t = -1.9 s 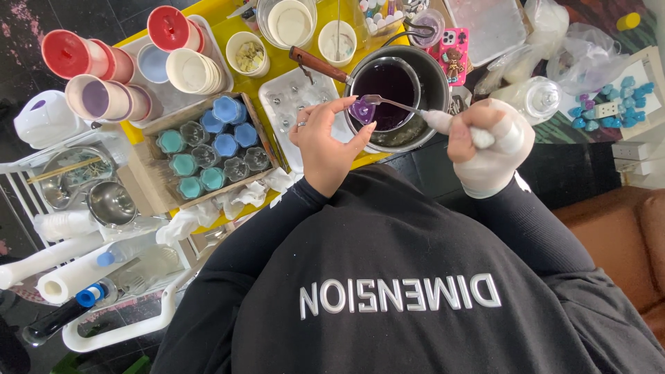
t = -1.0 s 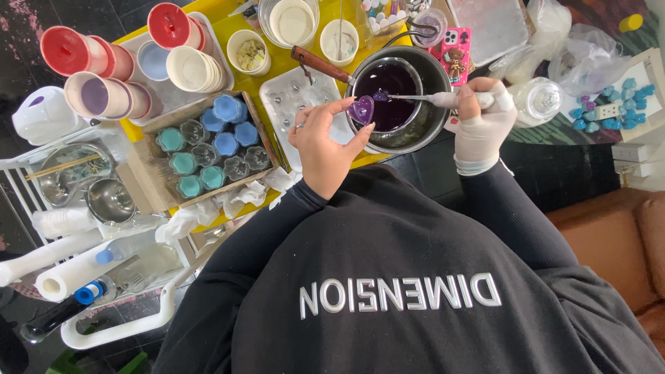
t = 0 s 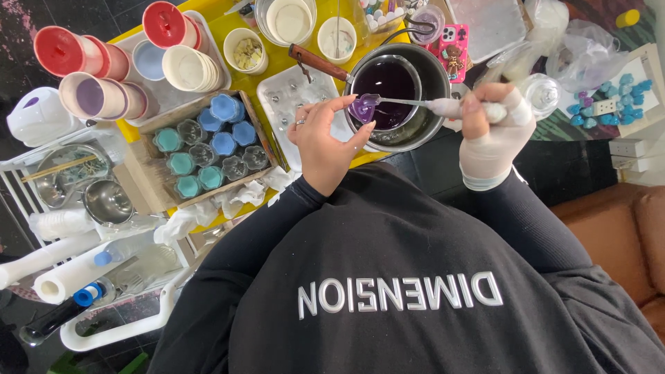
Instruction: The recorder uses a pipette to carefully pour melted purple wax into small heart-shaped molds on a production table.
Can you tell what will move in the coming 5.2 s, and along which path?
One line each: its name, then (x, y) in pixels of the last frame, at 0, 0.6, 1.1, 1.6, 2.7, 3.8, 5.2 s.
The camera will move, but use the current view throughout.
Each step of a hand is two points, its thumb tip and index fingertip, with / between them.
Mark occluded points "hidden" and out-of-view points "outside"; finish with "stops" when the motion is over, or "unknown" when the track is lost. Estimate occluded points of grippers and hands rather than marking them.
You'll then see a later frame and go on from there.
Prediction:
long metal spoon with white wrapped handle: (433, 105) (419, 125) (430, 118) (429, 119) (436, 93) (425, 120) (443, 90)
right hand: (472, 95)/(472, 97) (444, 134)/(451, 137) (465, 122)/(468, 132) (462, 121)/(464, 130) (470, 81)/(467, 82) (453, 120)/(462, 126) (489, 77)/(486, 79)

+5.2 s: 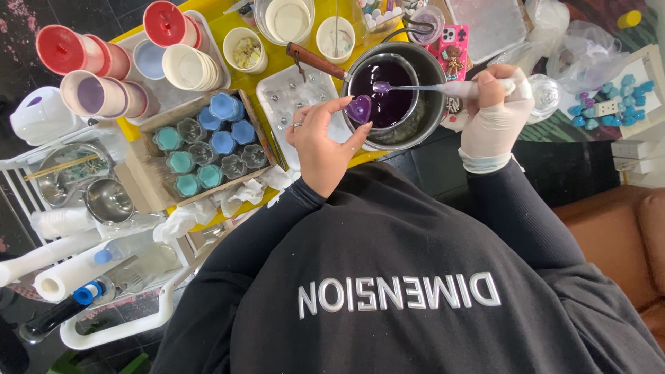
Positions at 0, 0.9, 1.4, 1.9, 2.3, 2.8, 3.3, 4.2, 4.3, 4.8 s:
long metal spoon with white wrapped handle: (442, 88) (439, 105) (432, 94) (443, 91) (431, 109) (419, 126) (435, 94) (441, 94) (439, 99) (434, 113)
right hand: (488, 75)/(485, 77) (479, 108)/(479, 109) (463, 83)/(459, 83) (487, 78)/(484, 79) (468, 105)/(468, 105) (440, 133)/(449, 136) (465, 87)/(466, 92) (488, 80)/(486, 80) (485, 84)/(481, 83) (467, 119)/(472, 113)

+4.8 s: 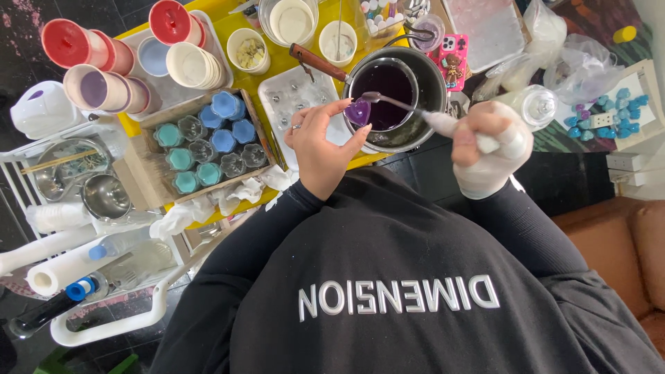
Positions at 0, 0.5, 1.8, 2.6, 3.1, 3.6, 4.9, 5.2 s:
small heart-shaped mold with purple wax: (359, 111) (345, 111) (357, 115) stops
long metal spoon with white wrapped handle: (429, 117) (431, 101) (421, 127) (435, 99) (441, 95) (429, 110) (435, 97) (441, 95)
left hand: (367, 131)/(348, 105) (353, 130)/(334, 105) (365, 132)/(348, 107) stops
right hand: (462, 124)/(466, 118) (461, 93)/(460, 95) (449, 133)/(457, 140) (467, 93)/(467, 93) (481, 84)/(480, 87) (470, 102)/(468, 105) (470, 87)/(469, 87) (485, 83)/(482, 85)

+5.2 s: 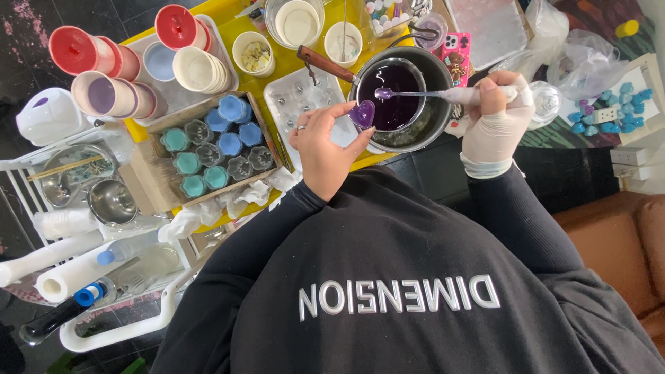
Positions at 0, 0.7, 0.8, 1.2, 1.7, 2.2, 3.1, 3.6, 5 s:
long metal spoon with white wrapped handle: (445, 95) (429, 120) (427, 125) (446, 101) (438, 94) (450, 93) (427, 122) (440, 98) (425, 128)
right hand: (489, 82)/(486, 84) (462, 124)/(466, 127) (457, 132)/(465, 138) (485, 104)/(485, 107) (474, 85)/(472, 88) (497, 83)/(495, 84) (461, 122)/(465, 129) (476, 89)/(474, 91) (449, 133)/(459, 142)

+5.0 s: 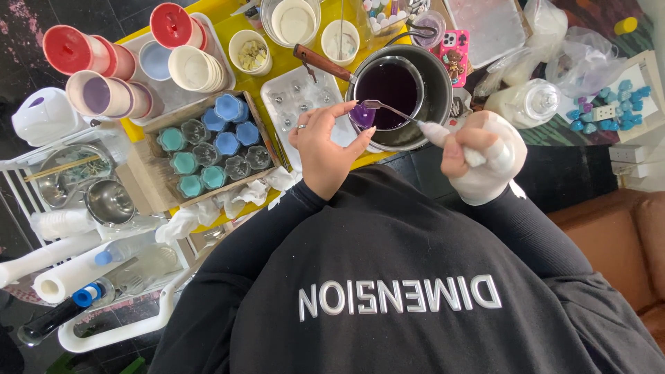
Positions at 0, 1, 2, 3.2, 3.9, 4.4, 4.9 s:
long metal spoon with white wrapped handle: (424, 127) (444, 96) (440, 112) (442, 104) (428, 127) (447, 96) (440, 97)
right hand: (449, 132)/(458, 141) (486, 87)/(485, 89) (476, 122)/(478, 128) (492, 91)/(488, 91) (455, 135)/(462, 141) (484, 90)/(482, 93) (479, 87)/(477, 88)

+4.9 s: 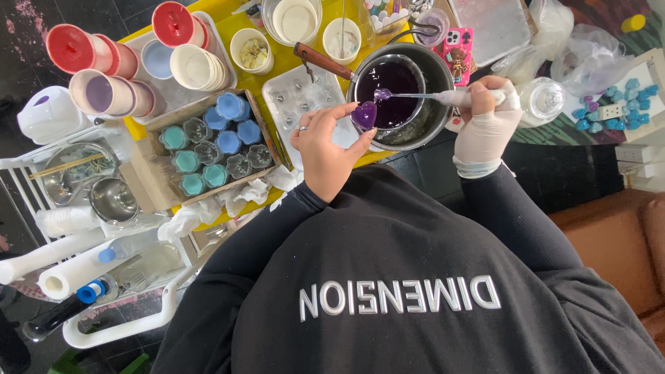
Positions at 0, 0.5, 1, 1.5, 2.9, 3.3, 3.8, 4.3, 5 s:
long metal spoon with white wrapped handle: (439, 97) (441, 106) (432, 128) (444, 103) (432, 131) (440, 121) (437, 100) (447, 97) (431, 122)
right hand: (479, 86)/(477, 87) (488, 96)/(486, 97) (462, 137)/(470, 141) (476, 107)/(475, 115) (464, 140)/(468, 142) (476, 126)/(481, 122) (471, 89)/(469, 92) (491, 86)/(489, 86) (463, 125)/(468, 128)

